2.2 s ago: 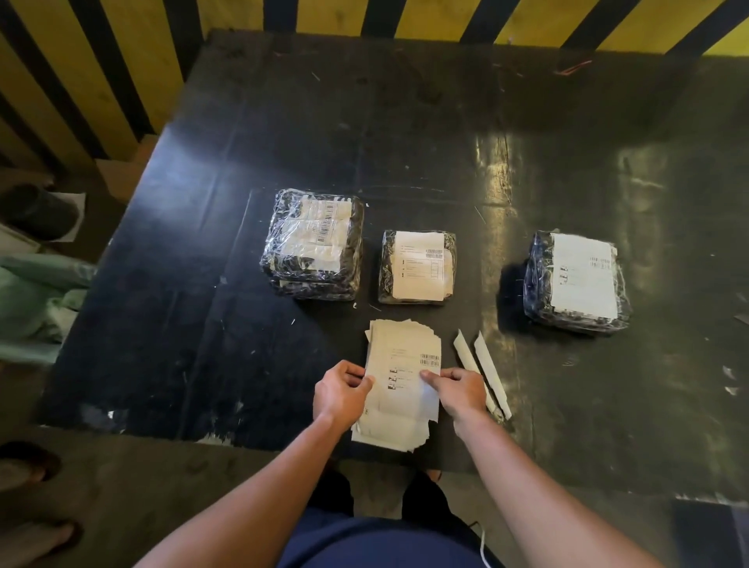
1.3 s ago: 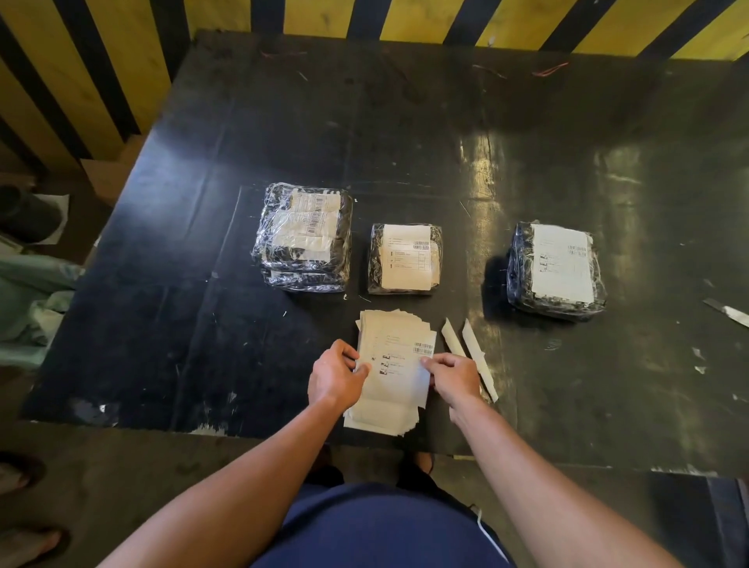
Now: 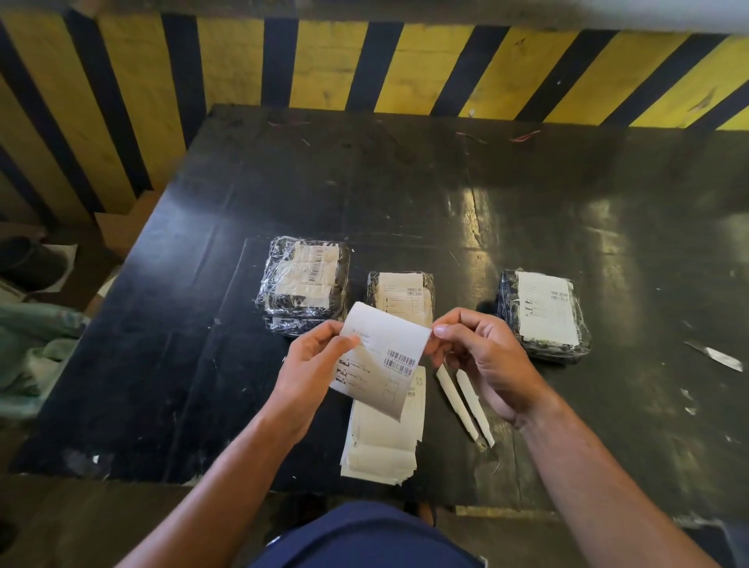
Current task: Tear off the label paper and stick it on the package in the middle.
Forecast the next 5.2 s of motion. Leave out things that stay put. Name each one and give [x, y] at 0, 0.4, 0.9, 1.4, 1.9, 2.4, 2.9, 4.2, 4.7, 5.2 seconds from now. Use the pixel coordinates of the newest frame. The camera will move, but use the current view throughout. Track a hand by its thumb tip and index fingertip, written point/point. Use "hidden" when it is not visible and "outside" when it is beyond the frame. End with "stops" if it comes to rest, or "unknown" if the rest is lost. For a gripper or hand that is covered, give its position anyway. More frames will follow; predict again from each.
white barcode shipping label: [379, 357] [381, 361] [387, 363] [418, 382] [392, 349] [360, 319] [325, 341] [395, 349] [418, 349] [413, 332]
label backing paper: hidden hidden hidden [439, 407] [426, 381] [438, 337] [533, 347] [490, 424] stops
left hand: [348, 335]/[360, 344] [350, 339]/[362, 349] [361, 342]/[373, 344] [415, 353]/[408, 343] [375, 341]/[381, 349] [305, 329]/[312, 327] [293, 329]/[301, 331] [373, 347]/[382, 347] [375, 337]/[375, 335] [392, 324]/[386, 323]
right hand: [435, 328]/[431, 337] [429, 336]/[427, 346] [427, 343]/[427, 353] [414, 345]/[413, 354] [423, 340]/[423, 349] [487, 345]/[479, 341] [556, 347]/[554, 357] [410, 376]/[415, 376] [444, 351]/[448, 350] [435, 334]/[438, 333]

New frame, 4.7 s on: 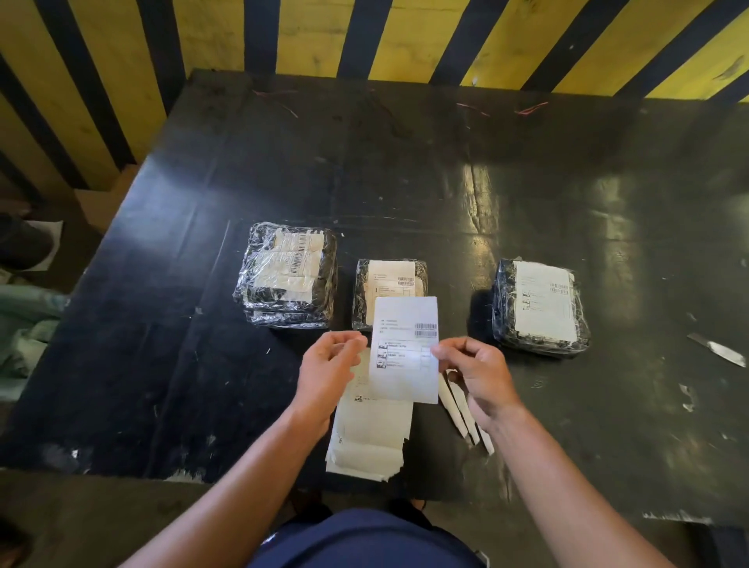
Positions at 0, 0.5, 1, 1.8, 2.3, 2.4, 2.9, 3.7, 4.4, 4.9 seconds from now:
white barcode shipping label: [405, 349] [401, 329] [394, 291] [391, 289] [382, 285] [387, 291] stops
left hand: [359, 337]/[359, 334] [379, 320]/[373, 318] [373, 288]/[365, 280] [377, 297]/[370, 280] [389, 317]/[381, 282] [385, 318]/[381, 283] [383, 323]/[380, 282] [384, 335]/[381, 284] [363, 348]/[374, 310] [384, 329]/[382, 303]
right hand: [432, 351]/[436, 352] [424, 331]/[428, 330] [414, 287]/[418, 288] [409, 290]/[417, 285] [381, 278]/[388, 258] [394, 279]/[400, 254] [402, 300]/[405, 274] [398, 344]/[391, 306] [417, 355]/[413, 313] [401, 337]/[399, 300]

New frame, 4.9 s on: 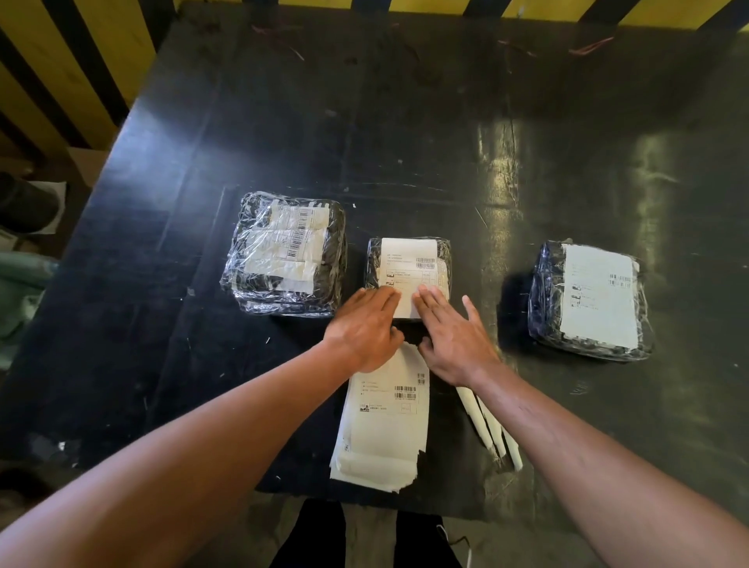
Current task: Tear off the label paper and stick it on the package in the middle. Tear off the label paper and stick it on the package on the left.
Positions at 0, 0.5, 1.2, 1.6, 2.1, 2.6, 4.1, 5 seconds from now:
white barcode shipping label: [410, 275] [410, 275] [410, 275] [409, 278] [501, 265] [633, 286] [642, 307] [642, 307]
black plastic-wrapped package: [408, 278] [408, 278] [408, 277] [408, 280] [496, 269] [623, 288] [630, 309] [630, 309]
white barcode shipping label: hidden hidden hidden hidden hidden hidden [384, 415] [358, 399]
left hand: [400, 324]/[398, 292] [405, 289]/[395, 263] [401, 279]/[368, 239] [388, 292]/[373, 278] [468, 280]/[439, 252] [587, 313]/[565, 265] [354, 407]/[342, 399] [331, 380]/[343, 362]
right hand: [420, 333]/[419, 288] [415, 340]/[419, 289] [418, 325]/[424, 280] [433, 285]/[453, 283] [532, 280]/[546, 279] [659, 304]/[665, 299] [414, 413]/[415, 416] [397, 415]/[397, 417]

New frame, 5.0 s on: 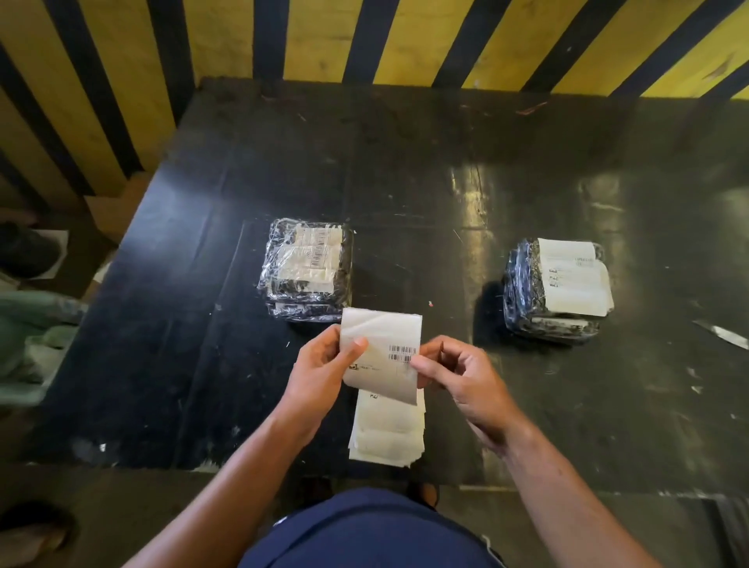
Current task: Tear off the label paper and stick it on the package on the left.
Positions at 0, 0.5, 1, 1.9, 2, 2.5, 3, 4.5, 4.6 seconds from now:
white barcode shipping label: [382, 353] [369, 341] [374, 344] [396, 325] [378, 317] [354, 301] [338, 330] [371, 337] [362, 340]
label backing paper: hidden hidden hidden [420, 370] [413, 339] [437, 319] [539, 331] [490, 380] [490, 380]
left hand: [360, 341]/[367, 330] [342, 322]/[354, 309] [345, 325]/[359, 315] [374, 323]/[379, 326] [359, 317]/[364, 322] [297, 304]/[302, 305] [317, 316]/[323, 318] [344, 334]/[355, 332] [339, 333]/[354, 332]
right hand: [412, 359]/[411, 361] [424, 308]/[420, 318] [419, 311]/[420, 325] [403, 313]/[401, 331] [414, 308]/[414, 327] [485, 325]/[482, 326] [569, 325]/[564, 336] [384, 371]/[394, 375] [387, 364]/[395, 370]

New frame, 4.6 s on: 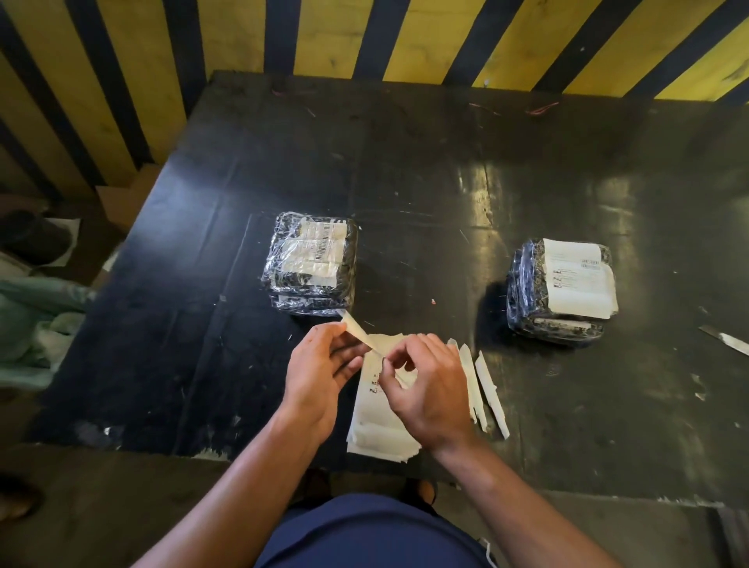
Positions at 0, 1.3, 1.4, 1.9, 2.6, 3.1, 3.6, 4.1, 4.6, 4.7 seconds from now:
white barcode shipping label: [362, 334] [309, 259] [307, 250] stops
left hand: [340, 326]/[354, 326] [285, 249]/[279, 257] [283, 239]/[277, 247] [286, 234]/[279, 241] [288, 257]/[290, 240] [298, 276]/[295, 244] stops
right hand: [386, 359]/[394, 365] [336, 256]/[342, 261] [333, 246]/[338, 251] [331, 243]/[334, 247] [330, 256]/[333, 245] [307, 238]/[314, 212] [315, 260]/[319, 230] [310, 290]/[309, 253] [314, 322]/[314, 278] [326, 320]/[325, 275]

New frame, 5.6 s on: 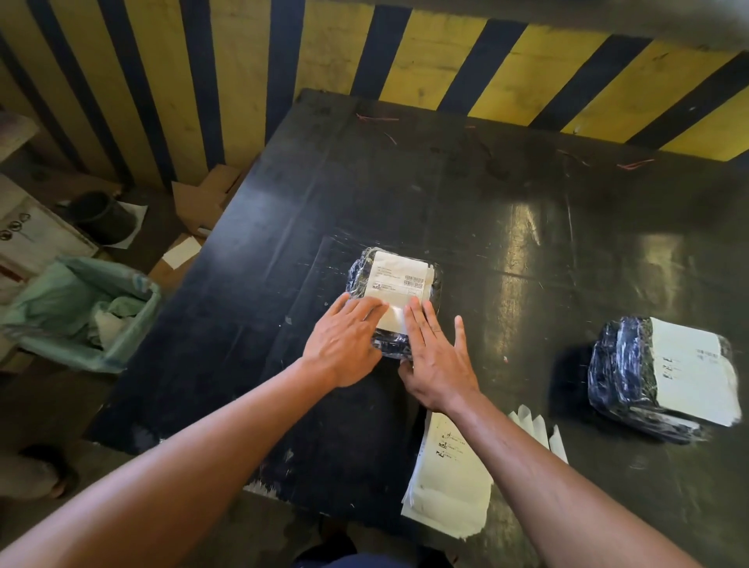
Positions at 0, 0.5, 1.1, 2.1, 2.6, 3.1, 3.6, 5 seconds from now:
white barcode shipping label: [396, 292] [396, 292] [396, 292] [399, 263] [397, 278] [403, 274] [454, 264] [541, 344]
black plastic-wrapped package: [391, 293] [391, 293] [391, 293] [395, 273] [394, 287] [400, 282] [446, 265] [540, 346]
left hand: [378, 342]/[385, 300] [378, 313]/[387, 274] [394, 267]/[391, 245] [369, 262]/[355, 276] [368, 283]/[363, 300] [372, 273]/[366, 286] [425, 263]/[409, 264] [445, 402]/[440, 393]
right hand: [404, 356]/[411, 302] [404, 359]/[411, 300] [404, 355]/[411, 300] [421, 274]/[425, 298] [415, 295]/[412, 313] [422, 289]/[414, 311] [467, 289]/[465, 295] [498, 441]/[512, 447]

